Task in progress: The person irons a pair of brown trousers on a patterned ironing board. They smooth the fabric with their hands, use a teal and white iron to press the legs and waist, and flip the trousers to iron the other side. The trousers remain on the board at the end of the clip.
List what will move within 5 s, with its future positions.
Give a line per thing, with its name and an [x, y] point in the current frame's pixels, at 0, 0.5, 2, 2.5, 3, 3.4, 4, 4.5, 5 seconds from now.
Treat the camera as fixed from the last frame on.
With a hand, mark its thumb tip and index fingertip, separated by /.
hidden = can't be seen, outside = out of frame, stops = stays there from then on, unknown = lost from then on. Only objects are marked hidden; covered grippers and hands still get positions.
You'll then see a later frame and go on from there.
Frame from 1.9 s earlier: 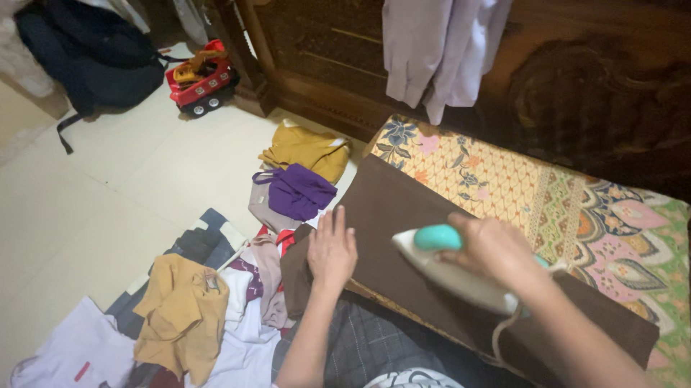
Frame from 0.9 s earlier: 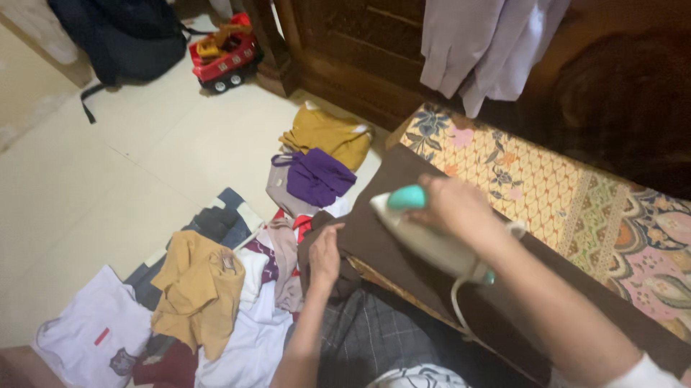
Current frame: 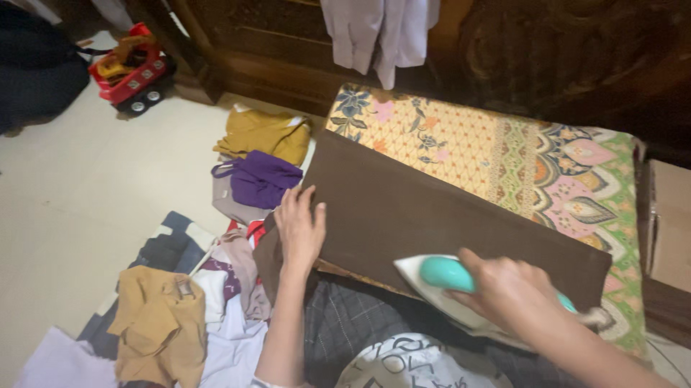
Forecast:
teal and white iron: [475, 296] [557, 286] [499, 244] [364, 158] [405, 192] [500, 247] [400, 199] [383, 175] [514, 248]
left hand: [319, 207]/[307, 189] [342, 208]/[321, 180] [336, 205]/[317, 181] [322, 200]/[309, 179] [313, 203]/[302, 178] [316, 203]/[310, 182] [312, 203]/[304, 178] [314, 206]/[307, 182] [324, 206]/[312, 184]
right hand: [449, 296]/[462, 258] [545, 267]/[571, 240] [475, 232]/[494, 206] [336, 141]/[351, 116] [377, 178]/[390, 152] [476, 233]/[498, 204] [372, 187]/[388, 162] [352, 157]/[367, 133] [490, 231]/[511, 206]

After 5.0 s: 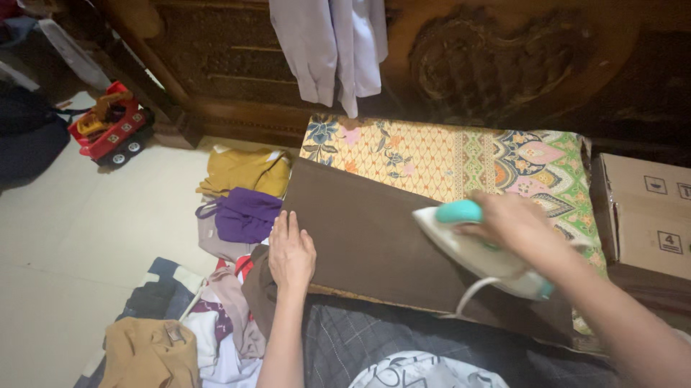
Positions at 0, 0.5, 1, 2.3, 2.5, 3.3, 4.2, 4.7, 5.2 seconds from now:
teal and white iron: [480, 248] [462, 263] [347, 195] [431, 260] [371, 242] [353, 261] [514, 256] [503, 255] [462, 276]
left hand: [303, 232]/[290, 213] [300, 232]/[290, 212] [300, 230]/[288, 211] [281, 241]/[270, 227] [272, 243]/[268, 230] [254, 258]/[265, 245] [344, 228]/[330, 201] [337, 229]/[325, 205] [320, 235]/[310, 213]
right hand: [456, 235]/[473, 209] [435, 261]/[445, 228] [318, 182]/[328, 159] [406, 260]/[410, 223] [344, 236]/[351, 212] [328, 269]/[330, 237] [490, 246]/[504, 220] [477, 255]/[486, 221] [443, 279]/[443, 248]

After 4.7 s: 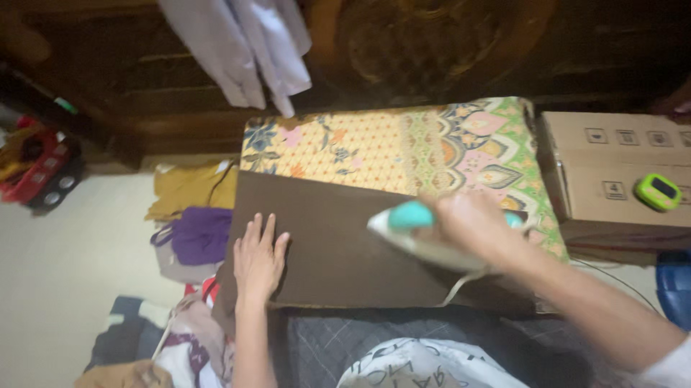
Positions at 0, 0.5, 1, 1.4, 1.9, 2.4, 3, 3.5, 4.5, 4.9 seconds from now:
teal and white iron: [441, 235] [406, 262] [353, 242] [292, 217] [344, 261] [486, 250] [358, 208] [415, 224] [308, 202] [292, 197]
left hand: [285, 237]/[269, 216] [268, 247]/[254, 226] [245, 259]/[230, 241] [239, 269]/[223, 247] [235, 269]/[222, 247] [241, 270]/[223, 249] [271, 243]/[247, 223] [268, 240]/[243, 218] [266, 240]/[240, 234] [262, 240]/[241, 233]
right hand: [416, 239]/[420, 204] [389, 269]/[385, 238] [328, 245]/[327, 212] [264, 214]/[270, 188] [322, 263]/[323, 234] [459, 243]/[478, 211] [328, 200]/[340, 177] [386, 216]/[391, 187] [275, 196]/[280, 171] [257, 188]/[264, 160]

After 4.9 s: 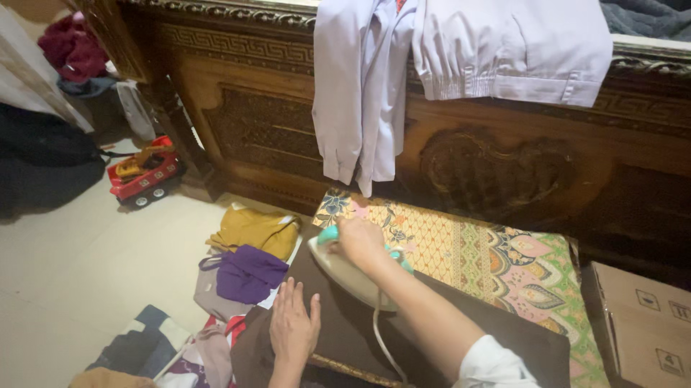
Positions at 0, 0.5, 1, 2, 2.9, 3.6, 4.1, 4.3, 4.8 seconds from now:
teal and white iron: [356, 267] [455, 319] [473, 336] [379, 277] [369, 274] [416, 298] [375, 308] [352, 278] [369, 341]
left hand: [315, 296]/[298, 283] [313, 299]/[299, 281] [311, 299]/[297, 281] [306, 304]/[297, 289] [307, 303]/[297, 288] [301, 307]/[289, 292] [280, 322]/[270, 304] [278, 343]/[270, 309] [265, 350]/[270, 317]
right hand: [331, 249]/[345, 228] [432, 299]/[446, 275] [452, 327]/[460, 296] [354, 258]/[367, 237] [344, 260]/[358, 242] [393, 285]/[405, 258] [352, 301]/[360, 278] [327, 265]/[335, 240] [347, 345]/[352, 313]

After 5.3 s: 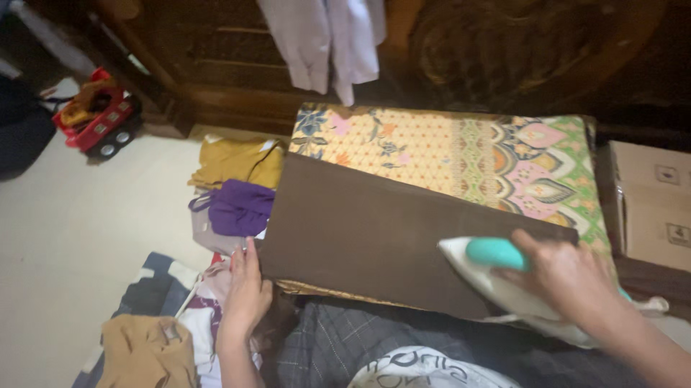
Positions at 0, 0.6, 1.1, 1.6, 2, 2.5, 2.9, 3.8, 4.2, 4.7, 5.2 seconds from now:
teal and white iron: [524, 286] [503, 212] [582, 259] [469, 230] [496, 307] [368, 218] [379, 231] [607, 148] [595, 155] [581, 165] [581, 165]
brown trousers: [389, 237] [389, 237] [389, 237] [389, 237] [389, 237] [389, 237] [389, 237] [389, 237] [353, 221] [313, 214] [327, 212]
left hand: [266, 277]/[250, 237] [357, 241]/[337, 208] [358, 246]/[338, 214] [347, 244]/[329, 215] [333, 243]/[316, 219] [279, 239]/[258, 216] [280, 240]/[262, 215] [401, 283]/[400, 276] [329, 224]/[329, 210] [356, 238]/[361, 226] [272, 200]/[249, 183]
right hand: [495, 274]/[516, 245] [446, 195]/[465, 176] [523, 244]/[547, 219] [418, 221]/[432, 197] [467, 305]/[469, 271] [348, 208]/[357, 183] [354, 222]/[362, 195] [608, 155]/[635, 159] [593, 169]/[622, 174] [462, 187]/[462, 165] [344, 189]/[338, 180]

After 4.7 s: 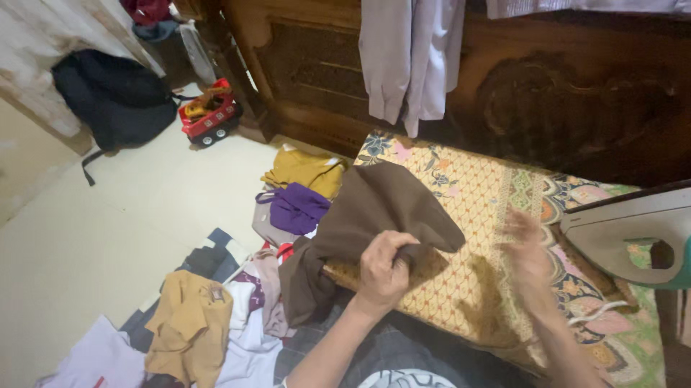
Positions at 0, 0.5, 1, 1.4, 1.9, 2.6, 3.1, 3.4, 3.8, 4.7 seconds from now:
brown trousers: [373, 221] [379, 231] [465, 224] [459, 282] [447, 289] [544, 295] [469, 254] [464, 252] [460, 253] [453, 295]
left hand: [404, 251]/[412, 241] [336, 206]/[321, 188] [334, 205]/[321, 166] [396, 236]/[382, 209] [378, 247]/[357, 218] [322, 180]/[321, 156] [384, 230]/[358, 183] [362, 291]/[326, 265] [341, 276]/[314, 253] [406, 205]/[385, 194]
right hand: [515, 238]/[518, 218] [400, 214]/[396, 205] [502, 240]/[508, 214] [649, 372]/[684, 367] [460, 254]/[492, 235] outside [565, 283]/[618, 258] [580, 341]/[630, 340] [603, 356]/[636, 345] [529, 254]/[557, 253]

